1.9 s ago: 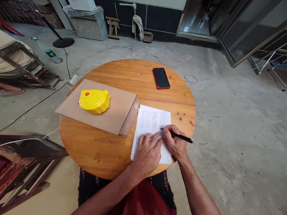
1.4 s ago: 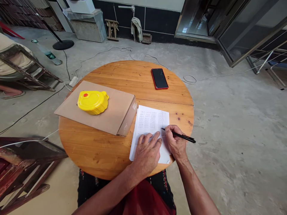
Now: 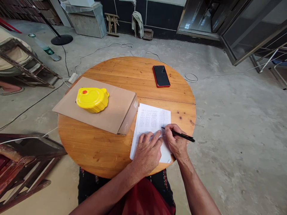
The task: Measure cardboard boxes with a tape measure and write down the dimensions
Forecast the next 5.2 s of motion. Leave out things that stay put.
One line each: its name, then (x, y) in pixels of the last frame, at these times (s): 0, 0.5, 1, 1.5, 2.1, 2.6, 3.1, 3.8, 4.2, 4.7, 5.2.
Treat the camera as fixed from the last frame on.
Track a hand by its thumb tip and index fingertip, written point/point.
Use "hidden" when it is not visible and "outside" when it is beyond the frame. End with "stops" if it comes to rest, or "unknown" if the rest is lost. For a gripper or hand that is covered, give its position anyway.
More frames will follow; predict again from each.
black pen: (178, 134) (178, 135) (183, 136) (181, 135) (180, 136) (181, 136) (183, 136) (181, 135) (181, 135) (189, 136) (189, 137)
right hand: (167, 128)/(166, 131) (167, 128)/(166, 131) (170, 128)/(169, 131) (169, 128)/(167, 131) (168, 128)/(167, 132) (169, 128)/(168, 131) (170, 128)/(169, 131) (170, 128)/(168, 131) (170, 128)/(168, 131) (176, 127)/(174, 131) (176, 125)/(176, 123)

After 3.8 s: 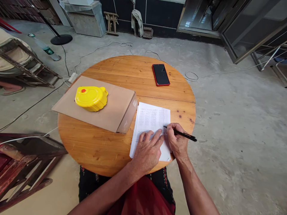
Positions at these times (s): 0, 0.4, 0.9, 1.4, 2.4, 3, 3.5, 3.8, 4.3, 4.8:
black pen: (180, 133) (181, 133) (188, 134) (188, 135) (142, 125) stops
yellow tape measure: (91, 99) (91, 99) (91, 99) (91, 99) (91, 99) (91, 99) (91, 99) (91, 99) (154, 114) (151, 122)
brown cardboard box: (97, 106) (97, 106) (97, 106) (97, 106) (97, 106) (97, 106) (97, 106) (97, 111) (101, 116) (106, 126)
left hand: (157, 146)/(164, 136) (157, 146)/(164, 136) (157, 145)/(164, 137) (158, 145)/(163, 138) (138, 155)/(141, 148) (147, 151)/(149, 143) (50, 133)/(49, 123) (52, 107)/(61, 99) (56, 125)/(64, 114) (81, 148)/(79, 134)
right hand: (169, 127)/(168, 129) (169, 127)/(168, 130) (175, 125)/(173, 129) (176, 124)/(175, 121) (172, 140)/(166, 131) (168, 148)/(162, 142) (141, 135)/(138, 127) (93, 113)/(93, 85) (151, 122)/(151, 107) (152, 128)/(154, 113)

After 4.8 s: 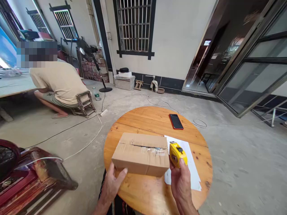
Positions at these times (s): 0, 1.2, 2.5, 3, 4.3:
yellow tape measure: (178, 154) (176, 156) (177, 208) (197, 182) (186, 141)
brown cardboard box: (142, 154) (143, 147) stops
left hand: (125, 168)/(121, 157) (130, 157)/(125, 146) (135, 188)/(135, 183) (114, 167)/(116, 161) (130, 128)/(128, 129)
right hand: (181, 157)/(179, 147) (179, 158)/(178, 150) outside/(168, 193) (199, 194)/(191, 171) (186, 145)/(182, 138)

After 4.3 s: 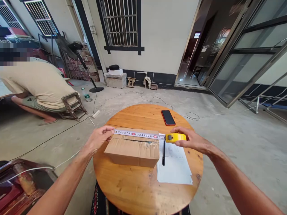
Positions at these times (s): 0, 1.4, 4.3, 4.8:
yellow tape measure: (176, 138) (175, 138) (203, 173) (185, 148)
left hand: (117, 130)/(116, 130) (132, 163)/(136, 154) (100, 146)/(103, 144) (136, 160)/(139, 152)
right hand: (175, 142)/(171, 135) (178, 143)/(165, 139) (215, 188)/(183, 176) unknown

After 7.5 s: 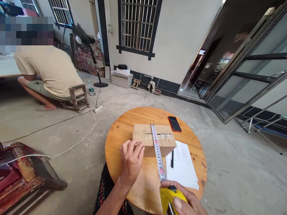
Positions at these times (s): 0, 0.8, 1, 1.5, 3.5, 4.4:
yellow tape measure: hidden hidden hidden (187, 164) (155, 203) (154, 203)
brown cardboard box: (154, 140) (154, 140) (155, 139) (151, 127) (146, 142) (147, 142)
left hand: (141, 147)/(144, 143) (141, 146)/(143, 143) (139, 145)/(139, 140) (143, 114)/(142, 112) (126, 146)/(126, 140) (126, 145)/(123, 139)

